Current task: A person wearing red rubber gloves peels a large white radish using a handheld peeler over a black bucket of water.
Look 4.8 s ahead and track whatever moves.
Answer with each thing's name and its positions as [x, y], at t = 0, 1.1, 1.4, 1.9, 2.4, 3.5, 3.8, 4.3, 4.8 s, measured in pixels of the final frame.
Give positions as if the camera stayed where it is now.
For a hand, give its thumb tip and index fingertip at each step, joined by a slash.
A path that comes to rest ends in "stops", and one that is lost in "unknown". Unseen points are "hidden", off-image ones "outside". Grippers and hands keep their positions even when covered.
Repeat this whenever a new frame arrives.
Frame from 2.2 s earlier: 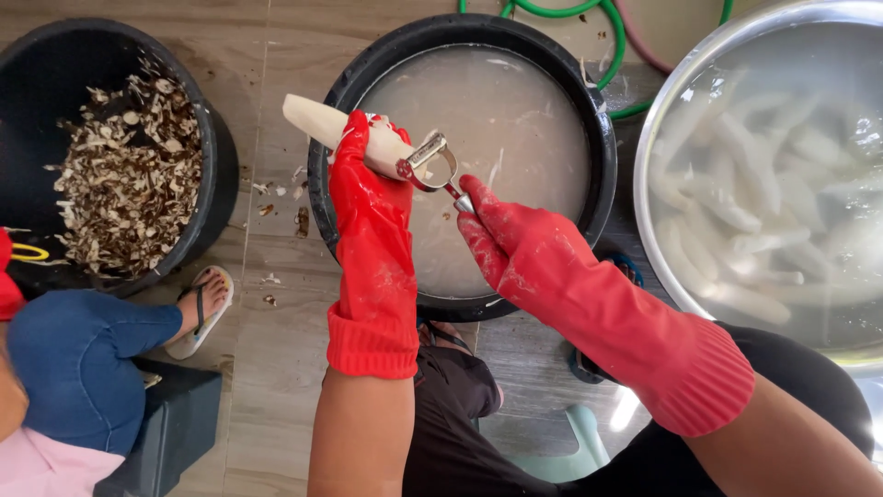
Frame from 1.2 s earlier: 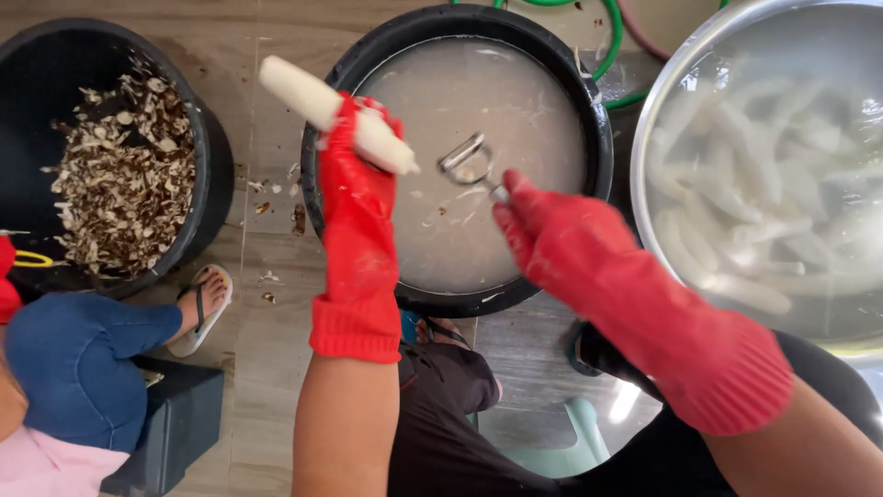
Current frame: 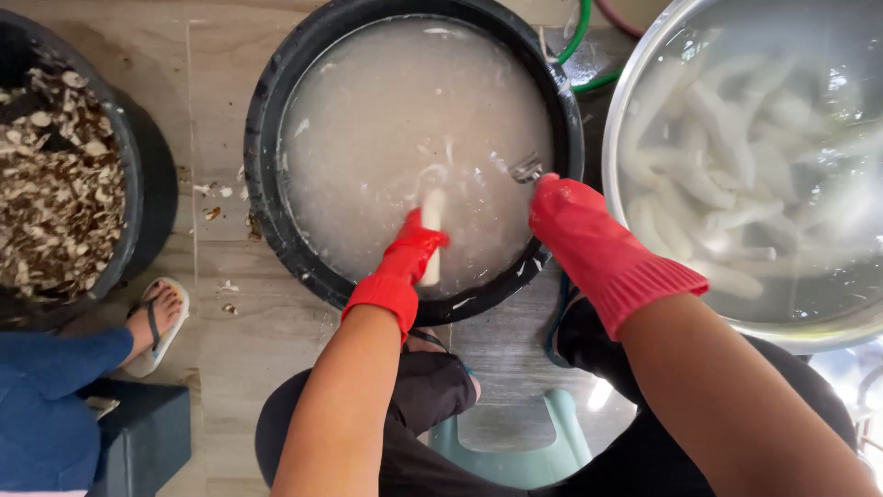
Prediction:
metal Y-shaped peeler: [528, 171] [499, 129] [440, 194] [431, 176] [422, 178] [429, 189] [488, 119] [483, 133] [501, 120]
long tapered white peeled root: [432, 232] [416, 156] [384, 115] [373, 106] [376, 114] [379, 111] [396, 129] [402, 145] [410, 167]
left hand: [449, 234]/[423, 221] [454, 241]/[416, 151] [436, 204]/[386, 124] [432, 207]/[373, 118] [429, 204]/[392, 122] [422, 207]/[372, 115] [413, 155]/[391, 141] [419, 224]/[396, 226] [437, 196]/[431, 152]
right hand: [562, 206]/[566, 191] [525, 197]/[522, 164] [473, 239]/[477, 203] [471, 230]/[472, 197] [474, 218]/[472, 178] [468, 242]/[473, 206] [517, 192]/[526, 144] [529, 201]/[526, 167] [535, 184]/[536, 147]

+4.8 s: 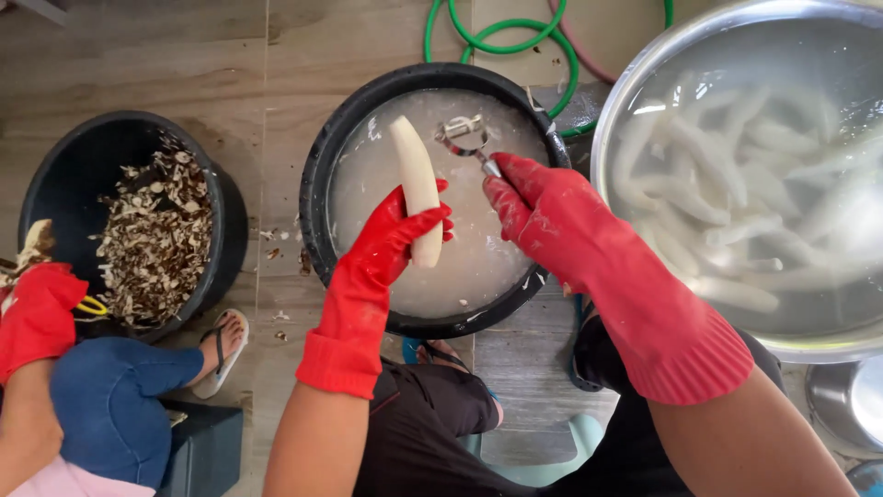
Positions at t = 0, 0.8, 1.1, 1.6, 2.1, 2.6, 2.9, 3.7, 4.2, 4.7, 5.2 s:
metal Y-shaped peeler: [468, 139] [426, 154] [403, 209] [412, 195] [407, 208] [438, 193] [438, 182] [402, 189] [401, 185] [408, 236] [389, 220]
long tapered white peeled root: [418, 189] [375, 184] [356, 181] [371, 184] [368, 192] [341, 196] [372, 194] [385, 193] [376, 187] [339, 185] [357, 186]
left hand: [438, 209]/[436, 179] [380, 189]/[392, 152] [335, 173]/[347, 150] [384, 179]/[350, 159] [375, 169]/[328, 164] [310, 171]/[316, 163] [328, 168]/[367, 149] [350, 160]/[376, 155] [349, 159]/[353, 147] [300, 164]/[329, 160] [323, 159]/[351, 152]
right hand: [494, 181]/[500, 159] [465, 213]/[465, 191] [447, 237]/[449, 212] [451, 237]/[452, 211] [450, 244]/[446, 218] [476, 238]/[473, 223] [477, 237]/[476, 228] [440, 231]/[432, 235] [440, 246]/[443, 227] [435, 245]/[438, 224] [424, 223]/[419, 221]

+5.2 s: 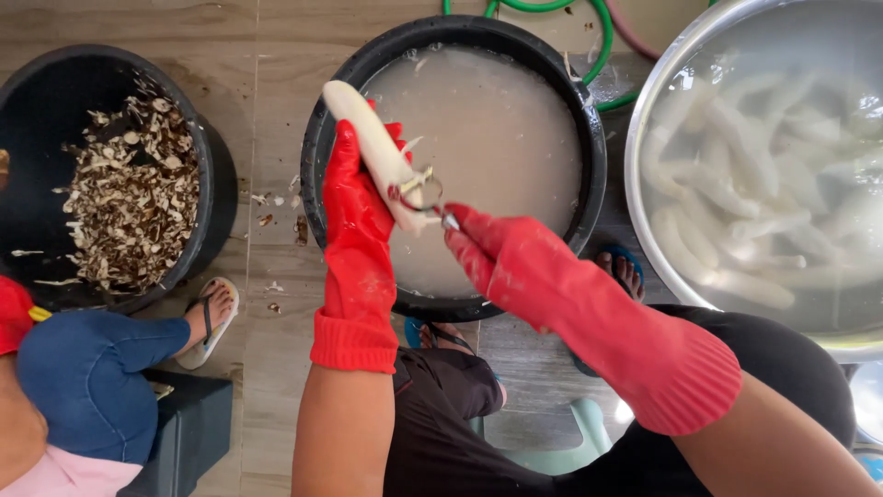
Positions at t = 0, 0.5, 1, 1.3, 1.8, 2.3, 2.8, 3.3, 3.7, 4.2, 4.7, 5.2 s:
metal Y-shaped peeler: [421, 195] [429, 148] [448, 150] [446, 142] [452, 248] [558, 163] [626, 159] [605, 161] [587, 157] [586, 163] [578, 157] [556, 156]
long tapered white peeled root: [378, 152] [404, 156] [396, 157] [426, 160] [449, 224] hidden hidden hidden hidden hidden hidden hidden
curved white peeled root: hidden hidden hidden hidden hidden hidden hidden [481, 272] [467, 262] [451, 250] [435, 239] [463, 221]
left hand: [343, 118]/[371, 111] [375, 115]/[396, 107] [359, 132]/[397, 126] [395, 127]/[408, 108] [440, 157]/[445, 149] [448, 227]/[439, 212] [474, 294]/[469, 293] [497, 237]/[494, 252] [466, 211]/[460, 223] [421, 294]/[416, 278] [449, 198]/[441, 208] [446, 179]/[443, 190]
right hand: [465, 201]/[452, 197] [461, 202]/[463, 175] [472, 187]/[474, 165] [477, 196]/[480, 167] [469, 229]/[475, 199] [581, 204]/[577, 185] [658, 229]/[652, 174] [634, 219]/[626, 171] [621, 220]/[616, 192] [589, 180]/[578, 184] [559, 183]/[561, 166] [589, 195]/[576, 172]

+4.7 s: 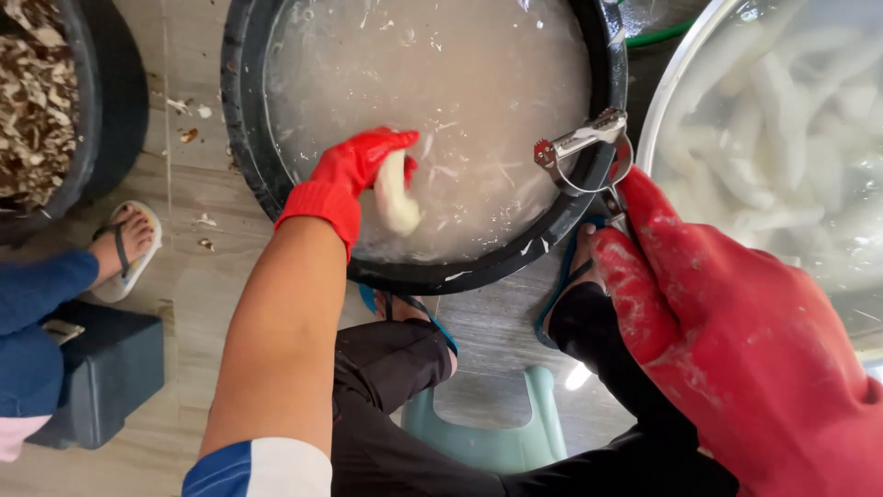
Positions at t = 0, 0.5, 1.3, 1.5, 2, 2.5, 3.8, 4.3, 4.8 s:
metal Y-shaped peeler: [588, 159] [556, 150] [524, 118] [474, 129] [428, 106] [385, 188] [400, 142] [395, 148] [381, 184]
curved white peeled root: [395, 191] [429, 174] [431, 167] [399, 137] [409, 122] [316, 78] [317, 91] [294, 75] [258, 75]
left hand: [415, 142]/[405, 152] [412, 120]/[409, 131] [384, 66]/[413, 75] [345, 43]/[396, 67] [359, 63]/[403, 69] [255, 35]/[311, 16] [313, 64]/[337, 69] [255, 50]/[278, 21] outside
right hand: [554, 202]/[560, 161] [593, 221]/[579, 172] [524, 170]/[528, 158] [483, 172]/[465, 184] [480, 178]/[481, 133] [448, 198]/[435, 173] [441, 217]/[447, 156] [431, 183]/[447, 164] [429, 231]/[432, 204]

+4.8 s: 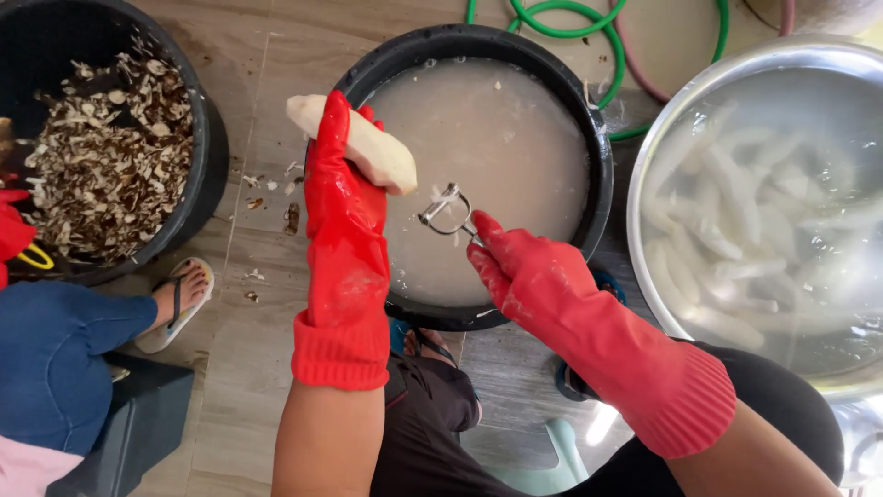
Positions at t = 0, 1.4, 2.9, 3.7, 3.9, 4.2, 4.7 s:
metal Y-shaped peeler: [448, 213] [477, 148] [484, 151] [472, 166] [451, 213] [470, 163] [469, 162]
curved white peeled root: [359, 139] [418, 105] [394, 114] [416, 112] [396, 109] [415, 120] [417, 126]
left hand: [354, 86]/[376, 72] [412, 110]/[408, 88] [389, 104]/[363, 73] [442, 114]/[387, 67] [412, 103]/[355, 65] [441, 115]/[385, 69] [446, 114]/[394, 69]
right hand: [483, 249]/[486, 229] [497, 210]/[499, 183] [497, 210]/[494, 178] [489, 225]/[484, 193] [490, 239]/[478, 228] [492, 214]/[486, 186] [494, 209]/[485, 184]

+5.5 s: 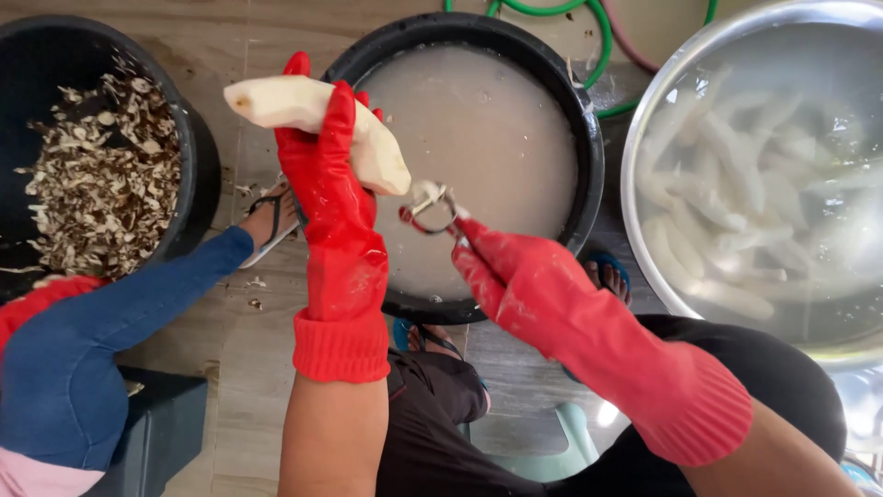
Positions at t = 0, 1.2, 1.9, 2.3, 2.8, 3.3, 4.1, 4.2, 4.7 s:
metal Y-shaped peeler: [432, 210] [458, 134] [442, 201] [442, 202] [443, 197] [450, 170] [445, 176] [443, 193] [438, 194]
curved white peeled root: [334, 117] [427, 133] [364, 115] [381, 125] [385, 128] [406, 136] [417, 135] [415, 147] [419, 147]
left hand: [342, 95]/[296, 63] [416, 124]/[408, 76] [369, 111]/[333, 69] [393, 117]/[346, 72] [403, 120]/[359, 74] [437, 140]/[402, 96] [437, 139]/[422, 85] [430, 142]/[412, 88] [441, 155]/[428, 98]
right hand: [468, 235]/[453, 233] [498, 187]/[494, 154] [476, 248]/[467, 223] [472, 249]/[465, 222] [472, 248]/[461, 229] [481, 212]/[469, 195] [481, 221]/[466, 194] [475, 235]/[463, 212] [479, 236]/[468, 197]

